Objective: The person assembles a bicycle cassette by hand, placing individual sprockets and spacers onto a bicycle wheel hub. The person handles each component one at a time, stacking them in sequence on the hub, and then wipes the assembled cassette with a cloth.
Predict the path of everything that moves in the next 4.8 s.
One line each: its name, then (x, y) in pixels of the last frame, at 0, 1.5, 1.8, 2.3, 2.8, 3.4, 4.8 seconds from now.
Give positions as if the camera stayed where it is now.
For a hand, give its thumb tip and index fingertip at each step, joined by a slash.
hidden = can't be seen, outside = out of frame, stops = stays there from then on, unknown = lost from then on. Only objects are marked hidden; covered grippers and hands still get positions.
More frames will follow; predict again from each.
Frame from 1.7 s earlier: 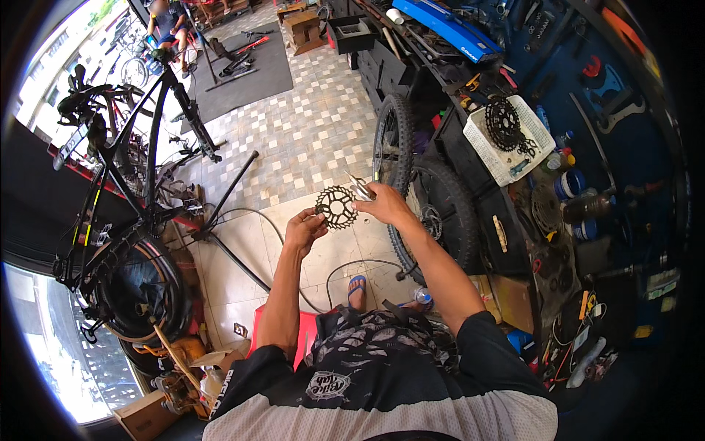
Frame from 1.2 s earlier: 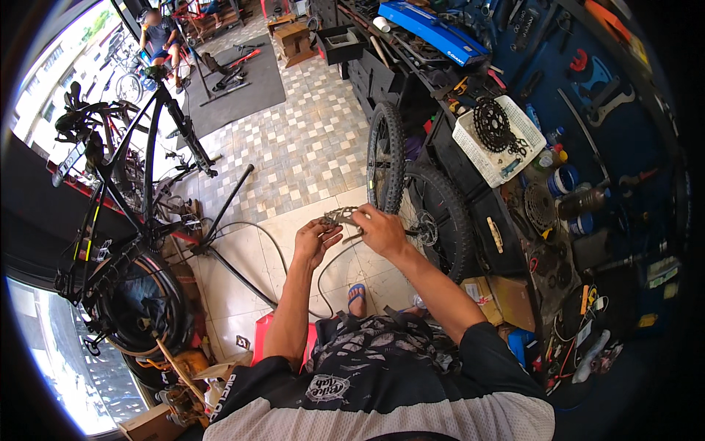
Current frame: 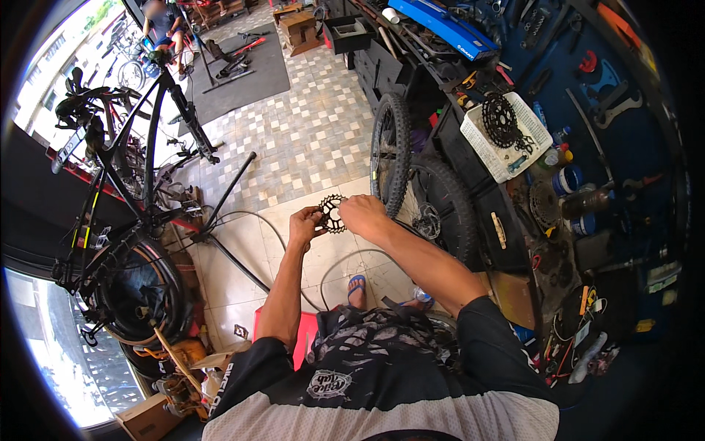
large black sprocket: (334, 214) (456, 148) (494, 117) hidden hidden hidden hidden
tiny black sprocket: hidden hidden (547, 279) (547, 279) (547, 279) hidden (382, 227)
metal air blow gun with hose: (345, 202) (466, 271) (491, 318) (502, 319) (505, 331) (507, 324) (398, 237)
left hand: (319, 213)/(321, 209) (447, 141)/(446, 136) (481, 131)/(477, 129) (563, 244)/(565, 234) (554, 270)/(562, 261) (544, 269)/(543, 267) (373, 225)/(373, 224)
right hand: (350, 216)/(352, 215) (464, 274)/(468, 276) (489, 320)/(489, 325) (501, 321)/(499, 322) (505, 332)/(503, 333) (507, 326)/(506, 324) (404, 242)/(405, 244)

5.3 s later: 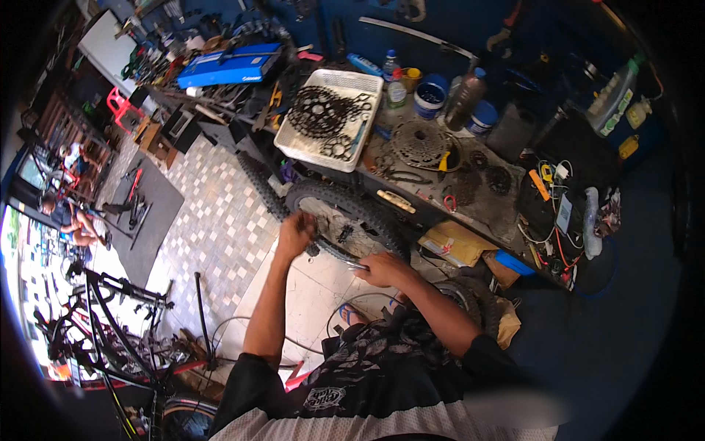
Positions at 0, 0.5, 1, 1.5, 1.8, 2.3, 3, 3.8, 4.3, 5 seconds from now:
small black sprocket: (477, 159) (477, 159) (477, 159) (479, 162) (477, 160) (479, 149) (314, 272) (278, 295) (268, 296) (272, 282)
metal air blow gun with hose: (359, 267) (447, 265) (467, 273) (469, 264) (466, 268) (472, 247) (323, 279) (286, 300) (281, 288) (283, 276)
left hand: (311, 223)/(311, 225) (399, 133)/(394, 118) (464, 164)/(462, 153) (469, 164)/(471, 152) (466, 160)/(464, 154) (464, 146)/(462, 146) (305, 275)/(306, 273) (273, 295)/(273, 290) (264, 295)/(265, 292) (272, 287)/(269, 283)
right hand: (356, 272)/(364, 268) (447, 270)/(449, 270) (467, 280)/(466, 277) (470, 270)/(468, 265) (466, 274)/(464, 267) (472, 254)/(472, 246) (329, 282)/(334, 282) (287, 302)/(297, 296) (283, 296)/(294, 290) (283, 288)/(291, 279)

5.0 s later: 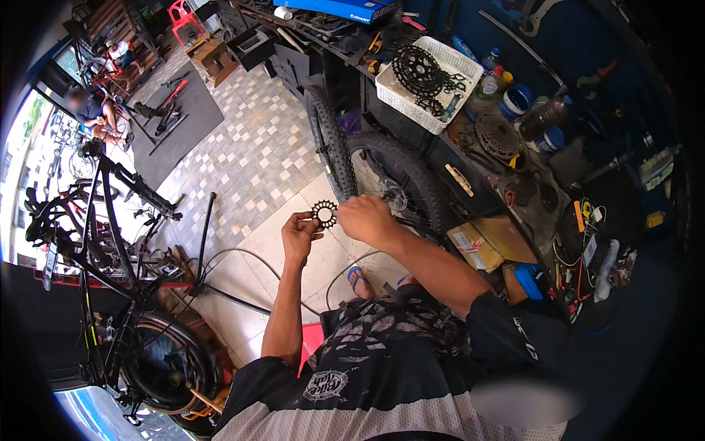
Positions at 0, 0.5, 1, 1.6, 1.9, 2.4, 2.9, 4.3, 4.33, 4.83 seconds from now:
small black sprocket: (324, 214) (339, 210) (354, 217) (414, 85) hidden hidden hidden hidden hidden hidden
medium black sprocket: (549, 197) (549, 197) (549, 197) (549, 197) (549, 197) (549, 197) (549, 191) (303, 229) (303, 230) (308, 223)
metal air blow gun with hose: (342, 209) (360, 208) (403, 232) (466, 255) (480, 267) (491, 270) (493, 269) (325, 226) (322, 222) (320, 222)
left hand: (316, 221)/(313, 215) (330, 215)/(328, 210) (344, 218)/(344, 213) (415, 98)/(413, 93) (477, 84)/(477, 71) (534, 211)/(542, 192) (544, 197)/(547, 190) (290, 233)/(292, 227) (291, 233)/(292, 228) (294, 224)/(294, 220)
right hand: (339, 222)/(348, 216) (366, 216)/(368, 215) (401, 235)/(409, 234) (465, 258)/(467, 258) (480, 274)/(479, 275) (490, 275)/(488, 278) (492, 274)/(490, 276) (322, 236)/(333, 233) (321, 236)/(331, 231) (319, 228)/(330, 224)

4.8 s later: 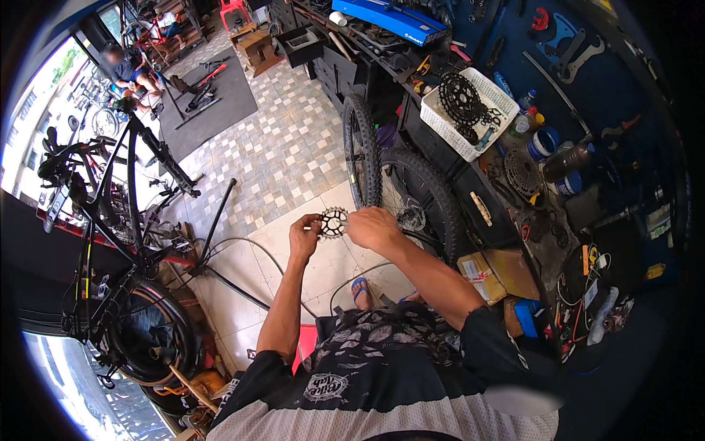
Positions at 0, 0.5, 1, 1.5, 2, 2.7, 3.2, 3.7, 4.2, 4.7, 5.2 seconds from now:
medium black sprocket: (334, 223) (319, 213) (346, 207) (362, 205) (415, 156) hidden hidden hidden hidden hidden hidden
metal air blow gun with hose: (348, 224) (350, 231) (364, 203) (381, 205) (459, 247) (516, 287) (518, 296) (519, 286) (521, 289) (518, 290) (513, 290)
left hand: (319, 222)/(320, 218) (314, 216)/(313, 209) (332, 211)/(332, 202) (349, 208)/(349, 199) (405, 156)/(405, 144) (543, 193)/(545, 188) (543, 217)/(543, 215) (536, 199)/(540, 200) (535, 213)/(539, 205) (527, 209)/(529, 205) (547, 209)/(545, 202)
right hand: (347, 229)/(357, 227) (356, 236)/(364, 234) (368, 210)/(372, 210) (389, 210)/(390, 212) (458, 251)/(461, 252) (517, 293)/(515, 292) (519, 300)/(515, 299) (521, 291)/(516, 290) (523, 294)/(518, 295) (520, 295)/(515, 294) (513, 296)/(511, 294)

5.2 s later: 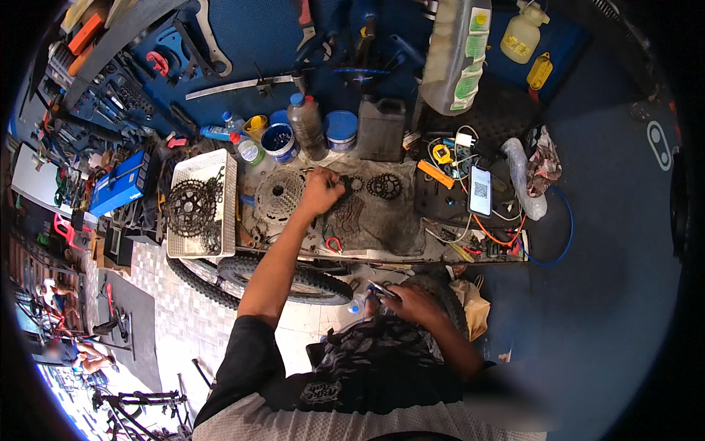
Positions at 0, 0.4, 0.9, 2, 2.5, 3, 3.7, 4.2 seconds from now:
black spacer rings: (334, 184) (287, 277) (241, 354) (225, 372) (223, 369) (217, 367) (212, 370) (211, 375)
metal air blow gun with hose: (383, 291) (348, 300) (239, 361) (214, 378) (215, 371) (216, 378) (214, 375) (200, 374)
left hand: (340, 189)/(334, 184) (296, 279)/(287, 277) (247, 357)/(244, 355) (228, 375)/(228, 374) (221, 371)/(226, 372) (215, 372)/(220, 369) (212, 373)/(214, 371) (216, 378)/(212, 378)
right hand: (384, 300)/(389, 291) (350, 310)/(355, 296) (245, 367)/(251, 356) (217, 379)/(216, 371) (221, 372)/(224, 369) (218, 375)/(223, 370) (218, 376)/(224, 369) (205, 374)/(208, 369)

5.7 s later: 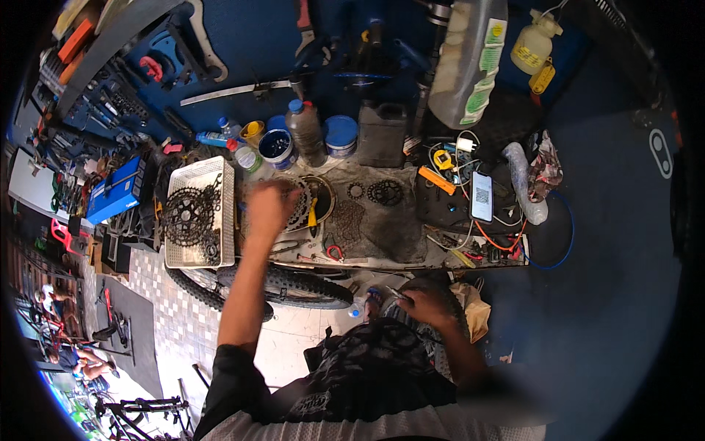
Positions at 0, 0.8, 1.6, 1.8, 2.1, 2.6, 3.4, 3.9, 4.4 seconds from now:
pair of black sprockets: (384, 192) (384, 192) (340, 237) (289, 292) (258, 342) (244, 371) (234, 368) (225, 378) (221, 380)
metal air blow gun with hose: (399, 295) (407, 291) (379, 299) (344, 307) (274, 353) (230, 371) (237, 375) (240, 368) (229, 361)
left hand: (297, 195)/(288, 190) (385, 201)/(364, 167) (333, 228)/(323, 235) (279, 285)/(279, 295) (249, 340)/(254, 347) (237, 370)/(241, 372) (229, 372)/(232, 372) (231, 389)/(225, 387) (238, 391)/(224, 386)
right hand: (399, 301)/(403, 292) (407, 300)/(410, 291) (379, 307)/(383, 298) (345, 316)/(351, 305) (277, 360)/(284, 348) (236, 373)/(239, 368) (233, 372)/(239, 366) (219, 366)/(230, 367) (226, 373)/(223, 361)

